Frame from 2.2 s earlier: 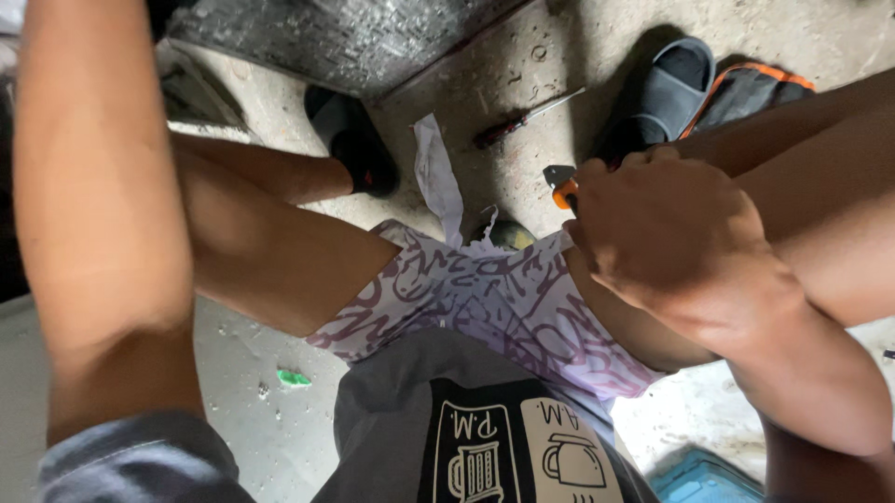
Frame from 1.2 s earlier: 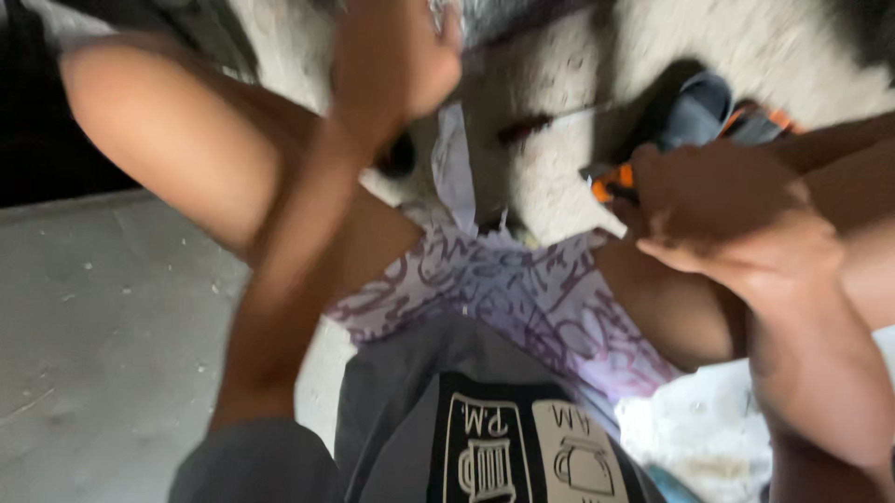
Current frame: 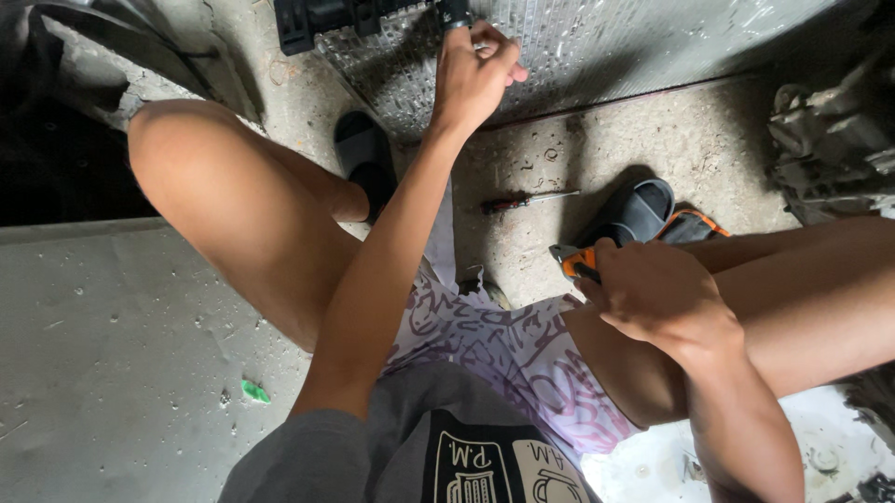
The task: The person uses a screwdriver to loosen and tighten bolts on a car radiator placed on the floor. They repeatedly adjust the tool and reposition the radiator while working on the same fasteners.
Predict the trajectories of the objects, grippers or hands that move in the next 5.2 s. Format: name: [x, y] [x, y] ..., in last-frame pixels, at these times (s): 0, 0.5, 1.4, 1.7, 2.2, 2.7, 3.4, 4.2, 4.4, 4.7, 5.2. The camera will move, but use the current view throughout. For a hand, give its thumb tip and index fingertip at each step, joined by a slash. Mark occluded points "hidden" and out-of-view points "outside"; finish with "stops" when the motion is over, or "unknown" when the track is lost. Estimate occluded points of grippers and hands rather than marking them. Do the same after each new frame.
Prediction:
orange and black pliers: [580, 263] [581, 264] [579, 264] [575, 264] [538, 269] [533, 262] [532, 264] hidden hidden hidden hidden
car radiator with black tank: [601, 45] [601, 45] [601, 45] [601, 45] [601, 45] [573, 35] [549, 51] [588, 16] stops
left hand: [518, 30]/[514, 37] [518, 28]/[521, 37] [497, 79]/[469, 32] [490, 130]/[446, 48] outside [387, 62]/outside [372, 71]/outside outside outside outside outside
right hand: [578, 288]/[614, 276] [581, 291]/[611, 272] [578, 290]/[608, 272] [577, 293]/[600, 272] [545, 289]/[550, 288] [541, 289]/[537, 284] [539, 295]/[540, 292] [549, 269]/[555, 269] [514, 251]/[521, 252] [483, 231]/[490, 232] [461, 227]/[471, 229]

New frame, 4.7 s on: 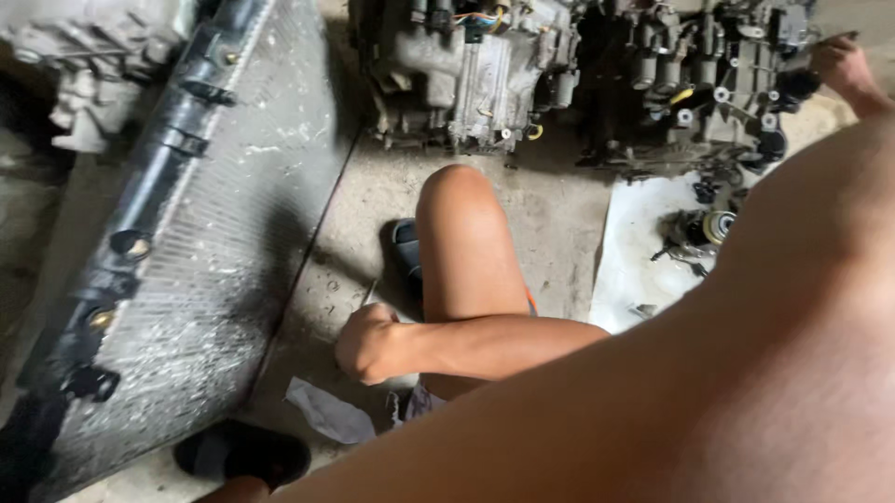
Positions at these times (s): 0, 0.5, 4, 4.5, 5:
orange and black pliers: hidden hidden [235, 257] [247, 240] [225, 237]
left hand: [691, 298]/[714, 281] [698, 335]/[729, 317] unknown
right hand: [362, 364]/[369, 357] [349, 380]/[358, 371] [267, 334]/[255, 306] [259, 308]/[249, 283] [226, 300]/[224, 284]

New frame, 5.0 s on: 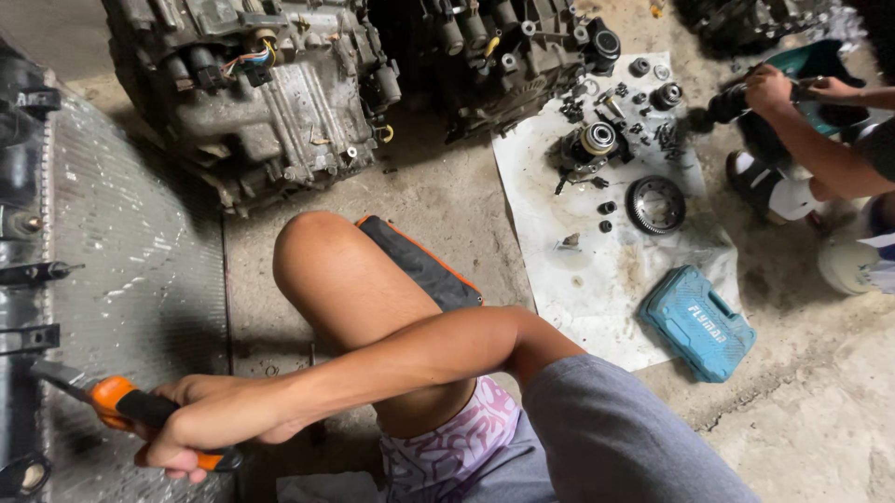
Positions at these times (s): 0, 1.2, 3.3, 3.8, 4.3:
orange and black pliers: [123, 404] [202, 404] [100, 419] [106, 416] [154, 394]
car radiator with black tank: hidden [151, 371] hidden hidden [104, 320]
right hand: [162, 468]/[151, 451] [298, 459]/[250, 433] outside/[120, 477] outside/[129, 477] [225, 471]/[178, 439]

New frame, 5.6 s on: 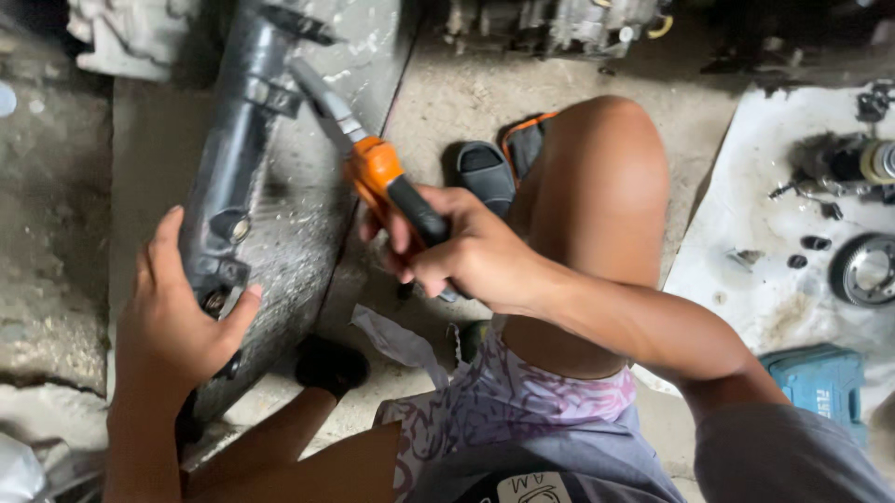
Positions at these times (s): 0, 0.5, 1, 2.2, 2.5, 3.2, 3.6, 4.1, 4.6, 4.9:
orange and black pliers: [378, 172] [368, 139] [365, 161] [360, 172] [418, 144] [468, 250] [442, 240] [437, 238] [438, 236] [442, 233]
car radiator with black tank: [287, 161] [287, 132] [286, 134] [294, 98] [300, 142] [335, 109] [340, 120] [338, 132] [329, 136] [329, 136]
left hand: [253, 289]/[172, 209] [242, 269]/[158, 203] [246, 262]/[162, 199] [255, 262]/[177, 206] [270, 282]/[189, 220] [316, 288]/[240, 226] [324, 290]/[262, 244] [316, 296]/[276, 262] stops
right hand: [425, 289]/[412, 251] [396, 251]/[385, 214] [406, 272]/[391, 233] [403, 278]/[369, 240] [460, 257]/[436, 218] [523, 295]/[489, 283] [489, 288]/[461, 279] [481, 288]/[454, 279] [475, 281]/[425, 242] [481, 280]/[423, 246]

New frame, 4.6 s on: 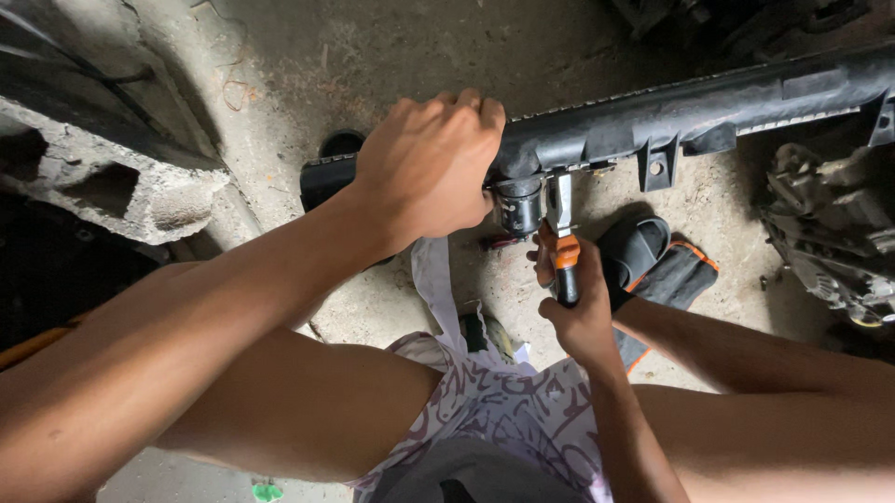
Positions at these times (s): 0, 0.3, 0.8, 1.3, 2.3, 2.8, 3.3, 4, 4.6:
orange and black pliers: [565, 249] [567, 250] [579, 271] [575, 257] [554, 247] [555, 252] [543, 265] [469, 260] [377, 225]
car radiator with black tank: [671, 119] [676, 120] [680, 131] [681, 120] [662, 121] [656, 124] [646, 132] [587, 133] [562, 64]
left hand: [465, 184]/[474, 121] [467, 185]/[474, 120] [470, 187]/[487, 120] [476, 191]/[487, 105] [463, 181]/[471, 119] [465, 186]/[469, 116] [451, 191]/[463, 124] [413, 199]/[410, 122] [301, 128]/[310, 50]
right hand: [544, 306]/[551, 241] [550, 310]/[541, 239] [556, 349]/[547, 295] [550, 321]/[556, 299] [534, 297]/[536, 273] [541, 304]/[540, 243] [526, 320]/[519, 267] [462, 321]/[480, 250] [362, 282]/[362, 260]

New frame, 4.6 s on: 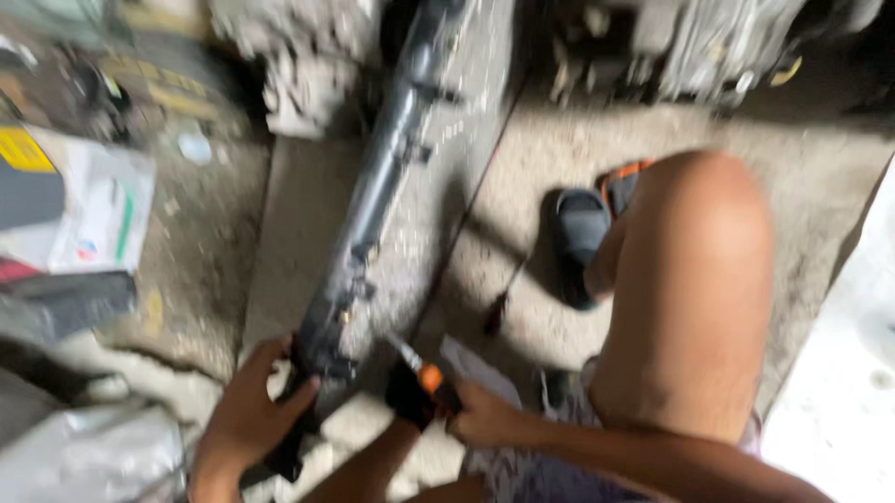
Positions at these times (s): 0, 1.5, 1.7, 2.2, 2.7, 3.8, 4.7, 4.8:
orange and black pliers: [429, 377] [409, 371] [421, 362] [424, 350] [415, 343] [398, 326] [572, 160] [557, 188]
car radiator with black tank: [413, 189] [412, 159] [413, 157] [419, 155] [408, 158] [405, 165] [418, 185] [415, 181]
left hand: [318, 381]/[293, 338] [332, 323]/[273, 265] [343, 318]/[280, 258] [350, 312]/[303, 287] [338, 320]/[295, 295] [337, 316]/[288, 282] [365, 277]/[312, 190] [374, 255]/[316, 170]
right hand: [454, 425]/[442, 409] [421, 421]/[419, 409] [430, 413]/[426, 404] [427, 397]/[416, 361] [423, 400]/[413, 363] [418, 388]/[394, 369] [595, 205]/[580, 161] [577, 228]/[568, 209]

